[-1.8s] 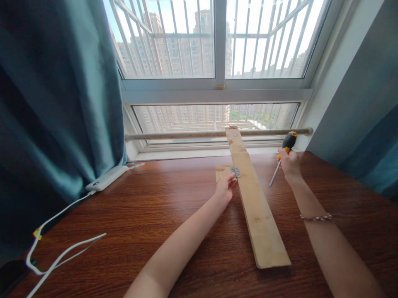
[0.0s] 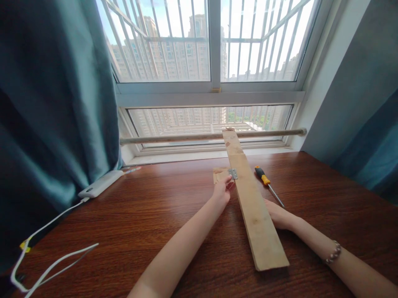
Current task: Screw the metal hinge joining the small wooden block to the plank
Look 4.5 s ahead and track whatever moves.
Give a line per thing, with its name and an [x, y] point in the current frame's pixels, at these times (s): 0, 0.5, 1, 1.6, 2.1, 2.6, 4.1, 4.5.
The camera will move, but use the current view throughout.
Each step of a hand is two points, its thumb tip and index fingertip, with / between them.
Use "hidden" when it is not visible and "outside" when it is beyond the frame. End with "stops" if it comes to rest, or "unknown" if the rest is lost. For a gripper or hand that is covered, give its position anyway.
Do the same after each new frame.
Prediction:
black and yellow screwdriver: [266, 180] [266, 180] [266, 180] [266, 180] [266, 180] hidden [264, 177] [273, 171]
right hand: [254, 219]/[243, 212] [269, 201]/[257, 200] [272, 198]/[266, 202] [265, 198]/[260, 195] [271, 188]/[265, 186] [245, 170]/[244, 169] [262, 179]/[264, 179] [272, 169]/[272, 172]

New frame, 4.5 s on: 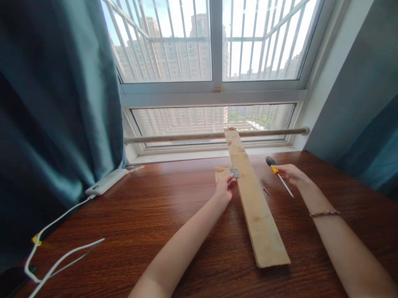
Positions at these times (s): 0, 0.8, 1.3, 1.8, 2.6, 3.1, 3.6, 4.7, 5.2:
black and yellow screwdriver: [275, 170] [266, 159] [263, 160] [261, 162] [272, 161] [275, 175] [273, 179] [270, 182] [270, 182]
small dark screw: [267, 191] [267, 191] [267, 191] [267, 191] [267, 191] [267, 191] [267, 191] [264, 189] [254, 172]
right hand: [274, 167]/[273, 170] [267, 157]/[266, 156] [262, 159]/[265, 157] [260, 161]/[266, 155] [276, 153]/[277, 160] [267, 175]/[269, 170] [267, 180]/[268, 173] [265, 189]/[266, 190] [254, 170]/[254, 171]

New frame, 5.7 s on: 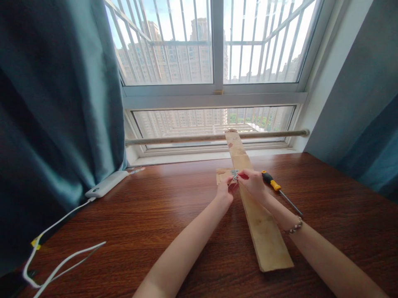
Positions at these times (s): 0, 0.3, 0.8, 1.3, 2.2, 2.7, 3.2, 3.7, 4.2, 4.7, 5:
black and yellow screwdriver: [275, 186] [275, 186] [275, 186] [272, 181] [265, 165] [262, 167] [257, 168] [253, 168] [250, 171] [246, 172] [251, 171]
right hand: [239, 176]/[237, 177] [237, 179]/[235, 183] [249, 169]/[248, 165] [271, 184]/[274, 181] [263, 158]/[266, 162] [262, 159]/[265, 163] [259, 164]/[260, 160] [257, 165]/[260, 156] [252, 166]/[257, 162] [252, 169]/[256, 164] [252, 165]/[259, 162]

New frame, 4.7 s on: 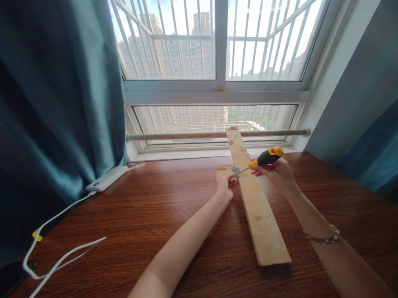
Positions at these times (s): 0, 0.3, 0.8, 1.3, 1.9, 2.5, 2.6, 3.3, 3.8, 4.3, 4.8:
right hand: [253, 166]/[256, 162] [253, 162]/[260, 160] [251, 166]/[257, 169] [259, 160]/[263, 167] [254, 167]/[257, 163] [257, 160]/[259, 159] [256, 160]/[259, 159] [256, 161]/[257, 159] [252, 163]/[254, 162] [252, 163]/[253, 163] [254, 165]/[256, 169]

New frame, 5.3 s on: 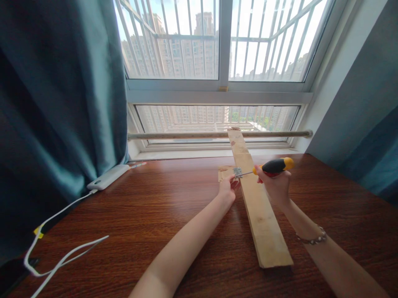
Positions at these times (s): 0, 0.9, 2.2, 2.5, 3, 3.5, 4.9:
black and yellow screwdriver: [257, 170] [260, 168] [264, 163] [270, 163] [289, 174] [307, 196] [309, 197]
right hand: [255, 167]/[258, 173] [258, 164]/[264, 170] [264, 160]/[267, 166] [273, 157]/[274, 161] [284, 163]/[281, 170] [295, 189]/[297, 184] [294, 179]/[293, 175]

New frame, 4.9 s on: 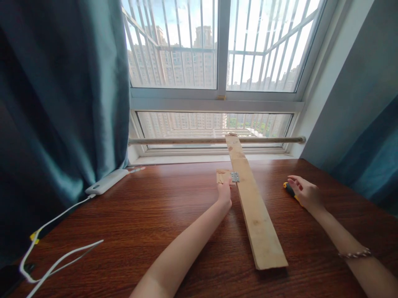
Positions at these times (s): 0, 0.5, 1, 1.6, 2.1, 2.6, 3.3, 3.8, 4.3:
long wooden plank: [251, 200] [251, 200] [251, 200] [251, 200] [254, 201] [310, 192] [323, 192] [323, 192] [330, 193]
small wooden block: [223, 177] [226, 174] [242, 170] [244, 176] [247, 177] [300, 172] [312, 171] [314, 172] [321, 176]
left hand: [231, 177]/[229, 176] [236, 182]/[234, 181] [243, 187]/[238, 175] [244, 187]/[239, 182] [247, 188]/[241, 181] [257, 201]/[251, 186] [255, 199]/[250, 212] [224, 210]/[223, 225] [213, 221]/[206, 233]
right hand: [288, 182]/[287, 179] [230, 195]/[225, 182] [240, 187]/[241, 172] [253, 180]/[251, 174] [252, 182]/[250, 186] [308, 179]/[300, 186] [324, 180]/[318, 188] [326, 181]/[320, 187] [279, 186]/[282, 192]

